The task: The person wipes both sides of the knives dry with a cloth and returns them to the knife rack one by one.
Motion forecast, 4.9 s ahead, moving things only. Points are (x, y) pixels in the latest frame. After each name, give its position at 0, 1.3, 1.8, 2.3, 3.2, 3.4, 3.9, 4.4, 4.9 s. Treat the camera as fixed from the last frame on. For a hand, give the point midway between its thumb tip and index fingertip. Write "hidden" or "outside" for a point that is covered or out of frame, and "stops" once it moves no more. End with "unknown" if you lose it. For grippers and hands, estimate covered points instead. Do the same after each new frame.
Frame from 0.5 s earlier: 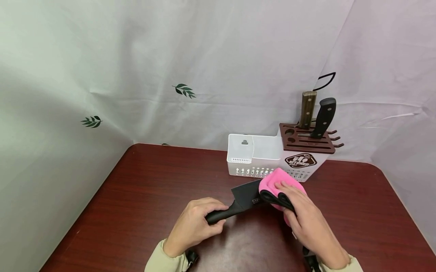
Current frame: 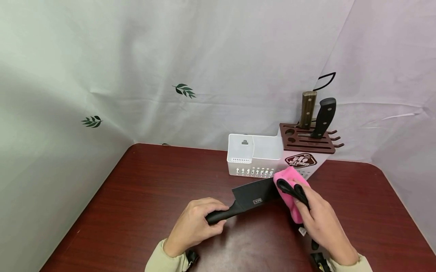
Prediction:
pink cloth with black trim: (292, 190) hidden hidden (289, 202) (274, 214) (269, 218) (262, 225) (258, 230) (264, 224)

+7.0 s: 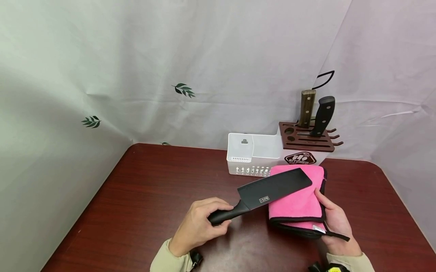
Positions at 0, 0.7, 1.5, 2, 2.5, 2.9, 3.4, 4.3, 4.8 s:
black cleaver: (261, 195) (260, 195) (261, 196) (263, 196) (263, 196) (261, 195) (258, 194) (243, 189) (241, 175)
pink cloth with black trim: (297, 200) (287, 205) (270, 215) (263, 222) (260, 224) (267, 217) (281, 206) (304, 200) hidden
left hand: (227, 219) (227, 219) (228, 219) (230, 220) (231, 220) (229, 219) (225, 217) (206, 204) (199, 186)
right hand: (310, 189) (299, 193) (280, 201) (273, 205) (267, 206) (275, 201) (293, 192) (316, 191) unknown

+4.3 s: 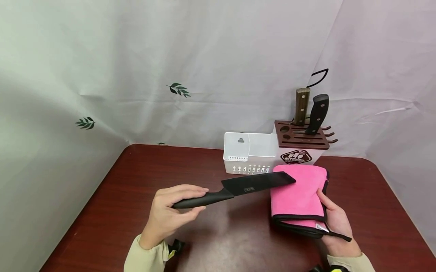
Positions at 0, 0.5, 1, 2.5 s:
black cleaver: (238, 188) (236, 174) (234, 147) (279, 124)
pink cloth with black trim: (300, 198) hidden hidden (339, 175)
left hand: (202, 204) (195, 186) (204, 151) (261, 110)

